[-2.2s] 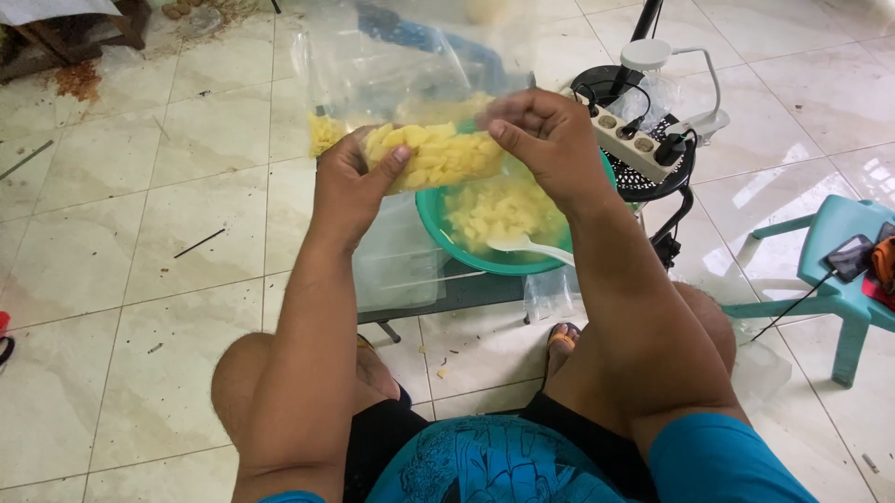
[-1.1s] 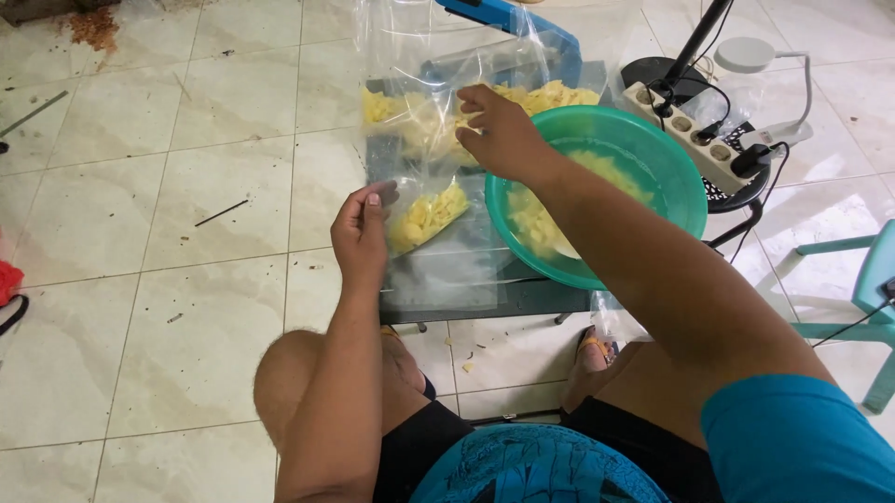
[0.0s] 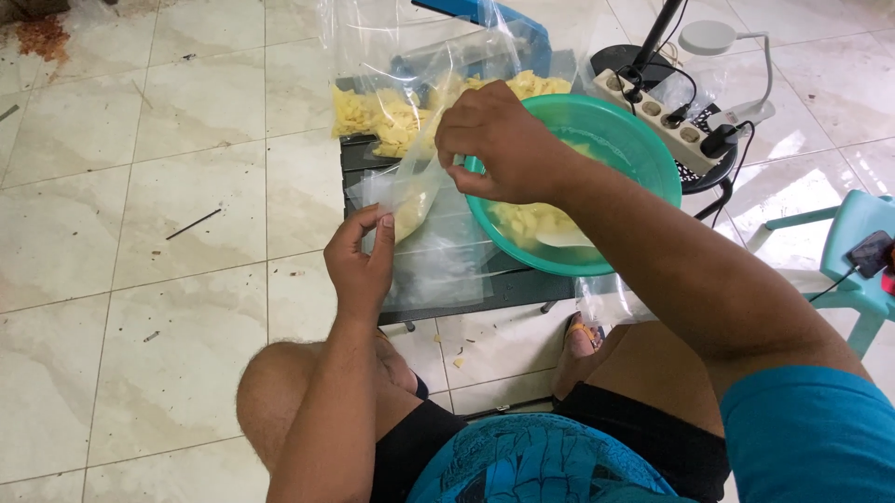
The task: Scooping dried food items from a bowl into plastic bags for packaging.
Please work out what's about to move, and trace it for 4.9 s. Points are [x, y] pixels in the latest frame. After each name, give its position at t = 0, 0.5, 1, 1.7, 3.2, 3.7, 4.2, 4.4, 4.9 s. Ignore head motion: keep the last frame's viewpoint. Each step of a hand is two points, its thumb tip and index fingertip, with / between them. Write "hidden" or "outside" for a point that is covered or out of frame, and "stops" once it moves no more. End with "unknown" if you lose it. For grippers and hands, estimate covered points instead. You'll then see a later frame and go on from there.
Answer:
clear plastic bag of yellow slices: [422, 179] [444, 193] [454, 186] stops
white plastic spoon: [566, 239] [566, 239] [566, 239] [594, 218] [641, 164] [581, 190] [554, 212] stops
left hand: [386, 221]/[388, 212] [443, 260]/[418, 203] [434, 253]/[423, 211] [437, 230]/[418, 202] stops
right hand: [454, 163]/[453, 172] [490, 189]/[499, 183] [512, 167]/[512, 167] [645, 219]/[642, 223] [685, 154]/[664, 154] [615, 177]/[598, 182] [600, 198]/[580, 202] stops

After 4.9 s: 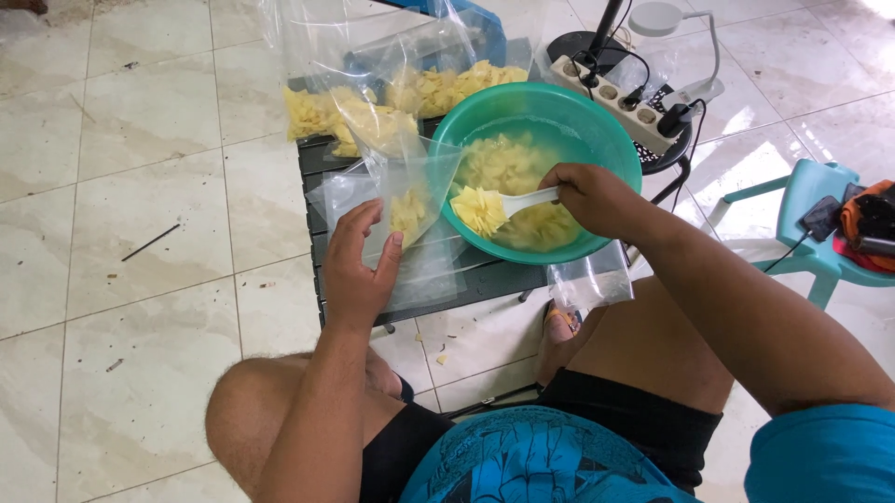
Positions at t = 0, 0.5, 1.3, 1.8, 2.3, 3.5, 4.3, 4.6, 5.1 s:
clear plastic bag of yellow slices: [413, 186] [411, 186] [413, 186] [413, 186] [413, 186] [411, 187] [394, 198] [411, 196] [421, 194]
white plastic spoon: [519, 201] [515, 191] [534, 207] [534, 210] [535, 209] [534, 208] [542, 167] [552, 153] [543, 112]
left hand: [396, 233]/[380, 206] [392, 234]/[376, 206] [394, 233]/[375, 204] [393, 233]/[374, 204] [393, 234]/[375, 205] [394, 234]/[374, 203] [351, 173]/[307, 128] [384, 181]/[381, 171] [397, 191]/[411, 172]
right hand: [565, 188]/[544, 193] [563, 182]/[541, 185] [584, 194]/[562, 196] [584, 197]/[563, 199] [584, 196]/[561, 198] [584, 196]/[560, 197] [603, 153]/[573, 153] [616, 144]/[585, 144] [625, 90]/[580, 99]

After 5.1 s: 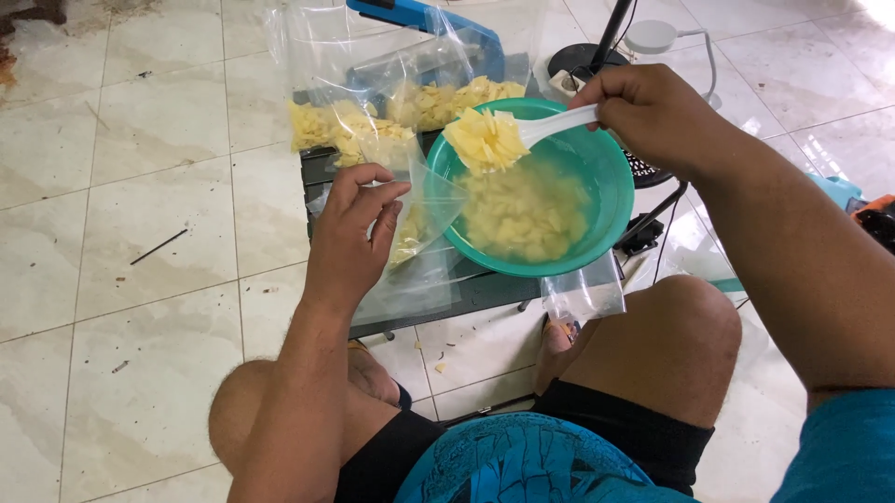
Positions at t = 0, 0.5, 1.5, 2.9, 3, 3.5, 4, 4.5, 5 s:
white plastic spoon: [534, 130] [466, 142] [401, 168] [567, 221] [559, 226] [527, 233] [527, 230] [524, 216] [525, 228]
left hand: [394, 204]/[407, 186] [384, 223]/[379, 200] [377, 227]/[373, 204] [400, 235]/[389, 224] [400, 236]/[390, 226] [395, 234]/[385, 221] stops
right hand: [616, 109]/[573, 117] [531, 109]/[499, 127] [451, 150]/[437, 145] [612, 208]/[593, 209] [598, 213]/[580, 215] [576, 224]/[555, 227] [581, 224]/[558, 223] [582, 212]/[559, 211] [580, 225]/[558, 221]

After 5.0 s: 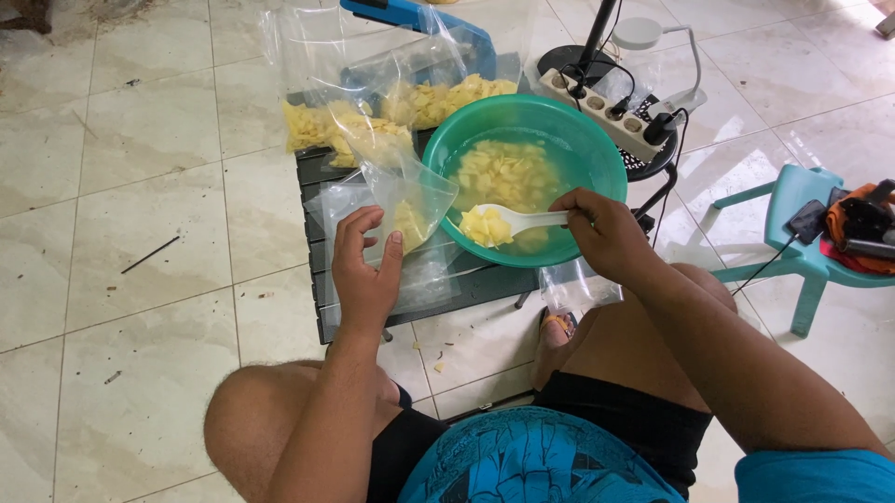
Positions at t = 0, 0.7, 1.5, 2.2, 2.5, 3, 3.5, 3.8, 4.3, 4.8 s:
white plastic spoon: [522, 221] [522, 219] [520, 221] [526, 214] [524, 219] [531, 163] [456, 140] [458, 135] [438, 146] [445, 129]
left hand: [396, 231]/[381, 213] [396, 232]/[382, 213] [396, 232]/[383, 214] [395, 232]/[382, 213] [395, 233]/[382, 213] [395, 200]/[377, 187] [382, 224]/[383, 224] stops
right hand: [576, 216]/[554, 214] [575, 214]/[550, 211] [574, 218]/[549, 214] [581, 215]/[557, 208] [576, 218]/[552, 212] [597, 160]/[567, 152] [523, 114]/[492, 124] [523, 110]/[495, 119] [499, 116]/[471, 118] [517, 112]/[484, 115]

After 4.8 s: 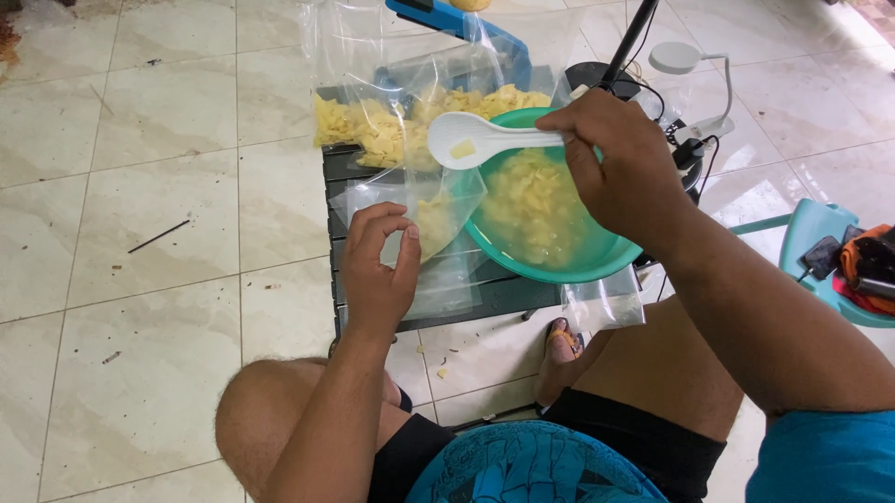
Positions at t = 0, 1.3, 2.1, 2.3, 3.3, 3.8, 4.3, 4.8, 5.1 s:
clear plastic bag of yellow slices: [438, 208] [444, 202] [443, 205] [443, 204] [432, 206] [438, 207] [415, 182] [488, 189] [524, 152]
white plastic spoon: [492, 138] [624, 166] [564, 244] [569, 222] [641, 218] [647, 219] [829, 257] stops
left hand: [409, 227]/[412, 227] [419, 232]/[405, 205] [418, 231]/[404, 206] [418, 231]/[405, 207] [410, 226]/[412, 230] [427, 227]/[409, 210] [379, 191]/[381, 192] [417, 148]/[418, 154] [466, 234]/[445, 180]
right hand: [567, 127]/[534, 127] [648, 173]/[633, 169] [561, 252]/[554, 255] [568, 229]/[560, 233] [644, 208]/[643, 207] [650, 205]/[652, 202] [611, 196]/[605, 189] [527, 191]/[503, 199] [603, 155]/[570, 177]

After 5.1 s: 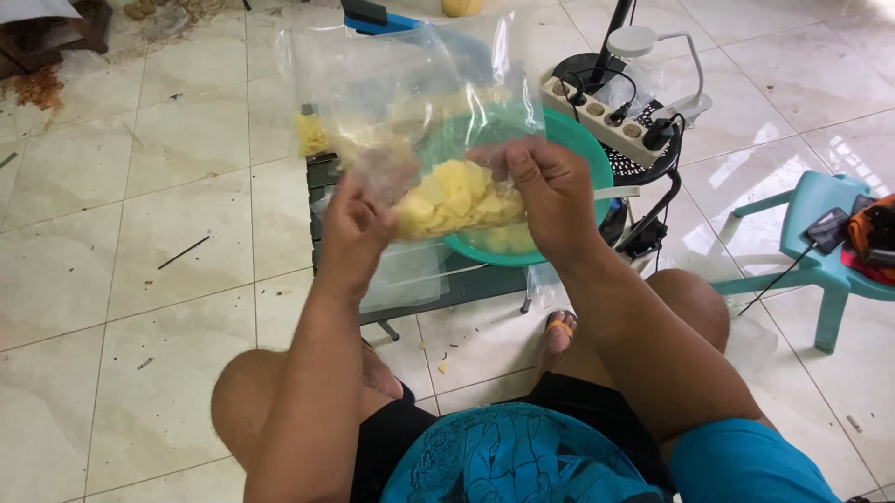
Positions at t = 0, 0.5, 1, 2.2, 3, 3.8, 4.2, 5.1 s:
clear plastic bag of yellow slices: [445, 142] [466, 157] [483, 138] [562, 140] [586, 130] [595, 119] [602, 120] [607, 107]
left hand: [389, 219]/[384, 174] [466, 247]/[443, 185] [469, 240]/[446, 183] [487, 136]/[483, 129] [505, 67]/[496, 88] [562, 16]/[535, 50] [542, 34]/[519, 59] [502, 130]/[500, 137]
right hand: [517, 138]/[495, 162] [476, 223]/[475, 179] [504, 165]/[497, 150] [598, 174]/[583, 153] [616, 132]/[613, 120] [639, 159]/[592, 122] [641, 141]/[612, 120] [634, 98]/[644, 80]

